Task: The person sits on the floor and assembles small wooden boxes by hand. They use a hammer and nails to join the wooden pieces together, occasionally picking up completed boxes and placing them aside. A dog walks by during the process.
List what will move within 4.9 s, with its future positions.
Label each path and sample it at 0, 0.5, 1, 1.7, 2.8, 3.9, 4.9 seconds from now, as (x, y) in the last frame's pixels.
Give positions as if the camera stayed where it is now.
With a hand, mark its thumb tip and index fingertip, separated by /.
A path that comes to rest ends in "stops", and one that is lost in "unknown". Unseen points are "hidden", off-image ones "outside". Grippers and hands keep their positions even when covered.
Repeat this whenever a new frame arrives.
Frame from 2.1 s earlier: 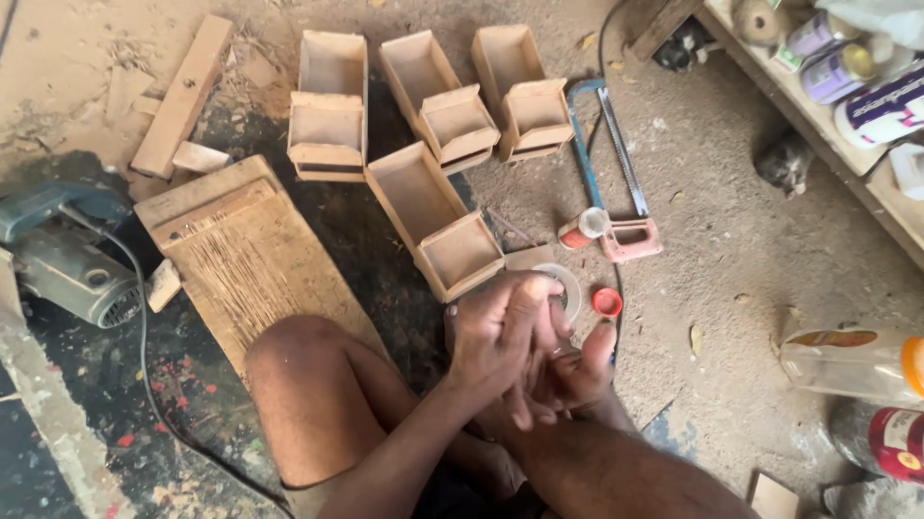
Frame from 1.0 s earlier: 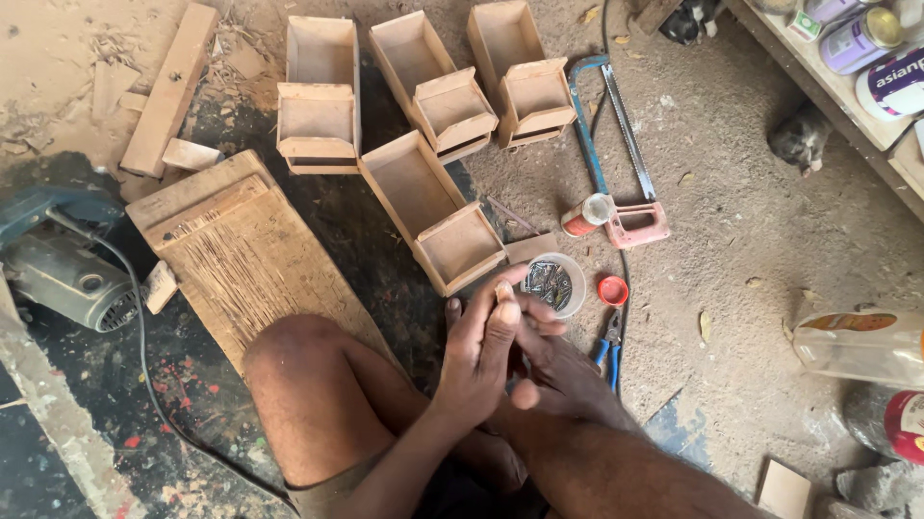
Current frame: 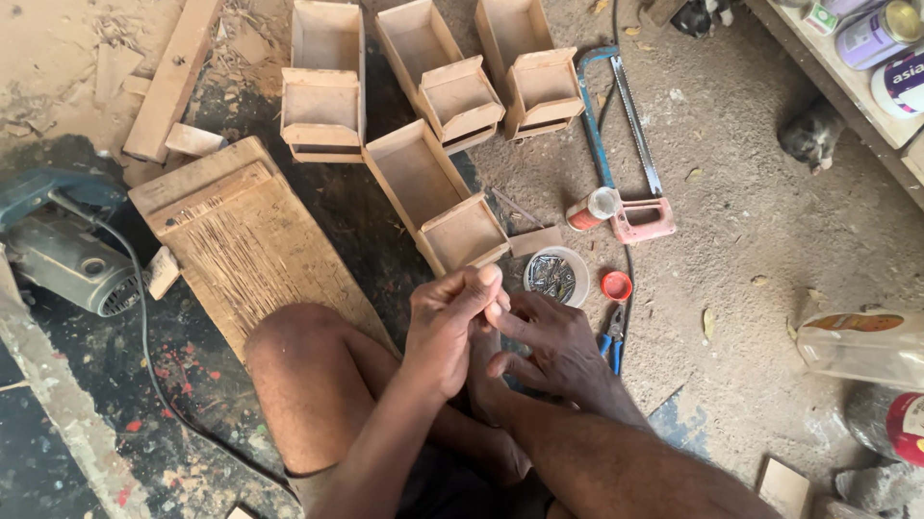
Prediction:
left hand: (489, 281)/(496, 305) (516, 313)/(522, 302) (563, 344)/(511, 266) (560, 323)/(533, 271) (506, 281)/(516, 318) (542, 315)/(518, 272) (472, 309)/(474, 306)
right hand: (487, 371)/(486, 311) (591, 373)/(541, 280) (641, 350)/(532, 263) (644, 315)/(525, 275) (620, 340)/(506, 302) (539, 385)/(521, 274) (503, 333)/(497, 298)

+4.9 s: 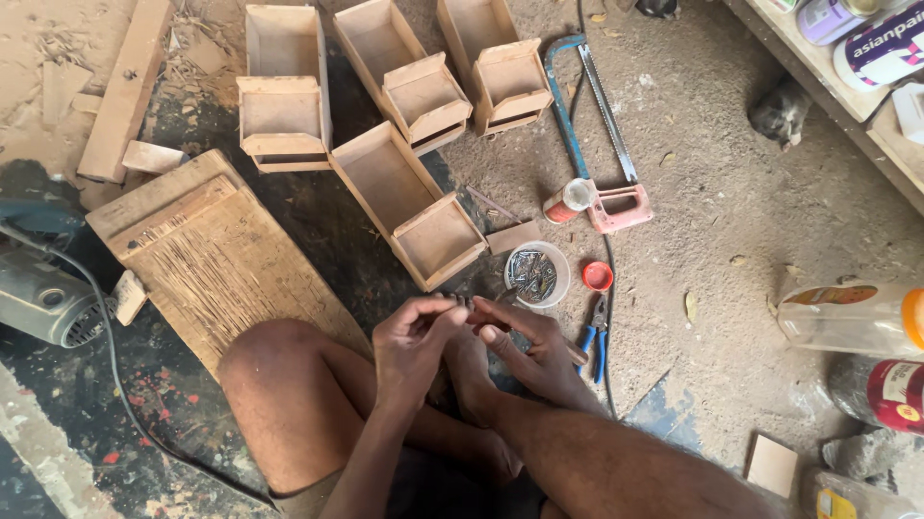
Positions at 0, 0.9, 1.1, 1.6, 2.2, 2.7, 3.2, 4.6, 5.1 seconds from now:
left hand: (453, 312)/(455, 308) (356, 347)/(348, 340) (250, 363)/(245, 354) (282, 360)/(306, 363) (317, 374)/(328, 375) (312, 372)/(320, 368) (307, 376)/(312, 367) (262, 364)/(270, 386) (302, 312)/(299, 323)
right hand: (485, 334)/(477, 299) (445, 322)/(446, 290) (432, 320)/(437, 290) (382, 345)/(368, 355) (344, 320)/(338, 372) (352, 273)/(343, 330) (366, 282)/(341, 341) (668, 390)/(680, 378) (671, 393)/(676, 378)

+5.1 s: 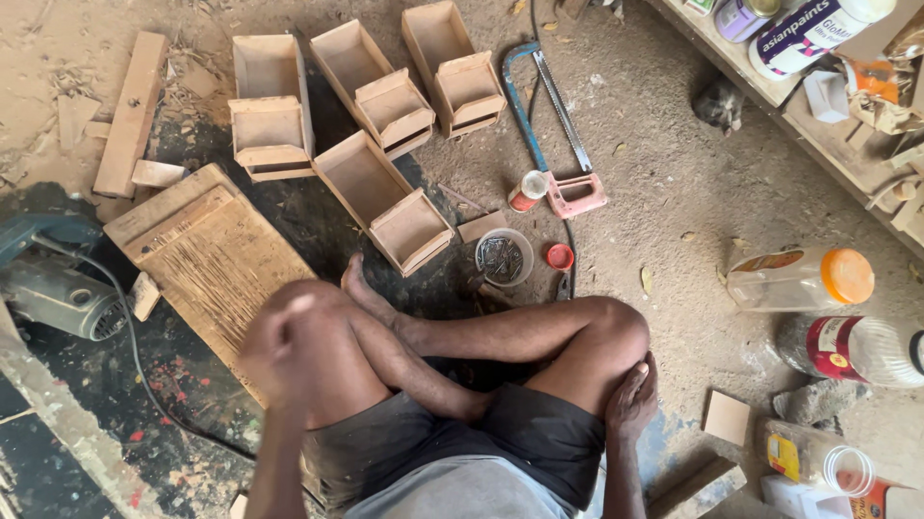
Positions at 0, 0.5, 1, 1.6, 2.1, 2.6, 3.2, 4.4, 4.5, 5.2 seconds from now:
small wooden truck-shaped box: (381, 202) (380, 200) (405, 224) (599, 302) (705, 352) (715, 367) (713, 377) stops
small wooden truck-shaped box: (372, 88) (372, 88) (372, 88) (372, 88) (372, 88) (372, 88) (372, 88) (384, 157) (383, 156) (572, 154)
left hand: (299, 305)/(298, 315) (413, 274)/(374, 200) (412, 313)/(387, 230) (512, 390)/(575, 317) (604, 411)/(687, 372) (539, 361)/(557, 316) (438, 241)/(431, 198) (391, 225)/(378, 170) (396, 227)/(386, 155) (509, 258)/(541, 170)
right hand: (642, 365)/(649, 352) (639, 367)/(643, 353) (612, 363)/(626, 348) (620, 356)/(588, 325) (669, 438)/(646, 400) (705, 409)/(696, 396) (722, 442)/(702, 427) (647, 439)/(643, 435) (641, 434)/(637, 429) (581, 412)/(591, 409)

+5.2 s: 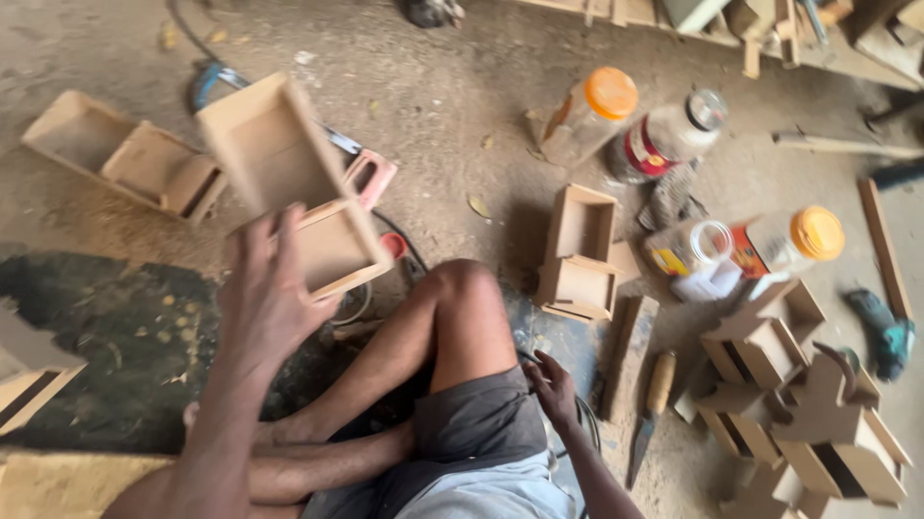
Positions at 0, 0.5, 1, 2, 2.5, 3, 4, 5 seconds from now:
small wooden truck-shaped box: (293, 187) (511, 190) (510, 217) (515, 223) stops
small wooden truck-shaped box: (127, 159) (127, 159) (127, 159) (132, 176) (277, 131) (456, 183) stops
small wooden truck-shaped box: (32, 371) (32, 371) (32, 371) (32, 371) (32, 371) (32, 371) outside (300, 144)
left hand: (341, 303)/(296, 210) (489, 243)/(513, 187) (505, 294)/(517, 217) (216, 220)/(117, 172) (313, 240)/(269, 147) (435, 240)/(455, 179) (53, 379)/outside (298, 211)/(291, 177)
right hand: (524, 356)/(533, 342) (506, 367)/(521, 340) (508, 378)/(523, 348) (530, 380)/(548, 347) (523, 381)/(539, 350) (521, 384)/(531, 347) (530, 350)/(533, 322) (531, 372)/(540, 344)

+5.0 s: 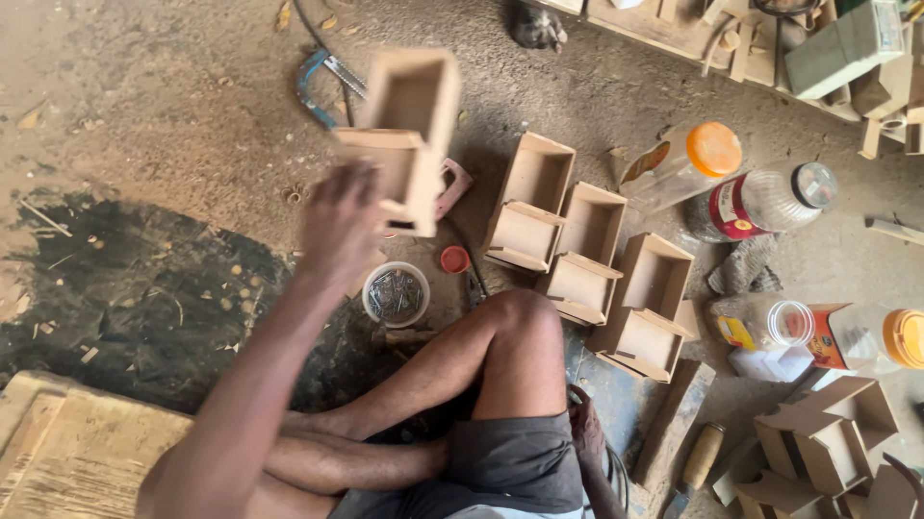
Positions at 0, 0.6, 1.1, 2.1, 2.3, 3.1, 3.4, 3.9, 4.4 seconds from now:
small wooden truck-shaped box: (397, 140) (463, 166) (476, 165) (471, 176) stops
red bottle cap: (453, 259) (453, 259) (453, 259) (453, 259) (453, 259) (453, 259) (453, 259) (454, 273) (392, 209)
left hand: (371, 200)/(372, 166) (435, 209)/(440, 169) (458, 210)/(467, 180) (407, 248)/(423, 214) (367, 285)/(367, 270) (369, 299)/(358, 297) (454, 269)/(442, 241) (461, 279)/(451, 243) (408, 222)/(390, 183)
right hand: (558, 402)/(572, 375) (552, 413)/(564, 382) (561, 414)/(566, 381) (555, 406)/(565, 376) (549, 406)/(569, 376) (569, 394)/(578, 369) (588, 387)/(578, 371) (567, 416)/(585, 383) (574, 414)/(586, 382)

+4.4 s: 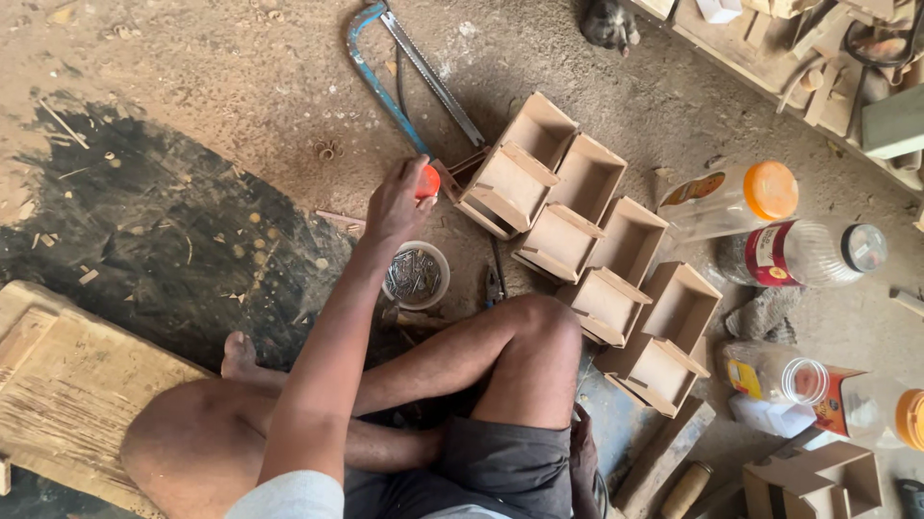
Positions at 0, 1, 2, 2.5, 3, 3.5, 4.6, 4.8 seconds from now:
red bottle cap: (426, 180) (418, 276) (459, 468) (432, 464) (436, 472) (434, 500) (414, 448) (408, 431)
small orange-labelled glue bottle: (424, 195) (456, 298) (490, 422) (473, 427) (474, 429) (481, 422) (427, 428) (416, 422)
left hand: (435, 196)/(424, 152) (430, 306)/(431, 251) (467, 415)/(483, 347) (430, 377)/(439, 353) (434, 396)/(445, 338) (475, 442)/(454, 359) (420, 395)/(426, 362) (412, 379)/(417, 353)
right hand: (560, 419)/(578, 390) (556, 395)/(595, 351) (500, 410)/(477, 362) (443, 428)/(490, 371) (448, 428)/(485, 376) (464, 434)/(480, 378) (394, 445)/(403, 384) (386, 439)/(404, 374)

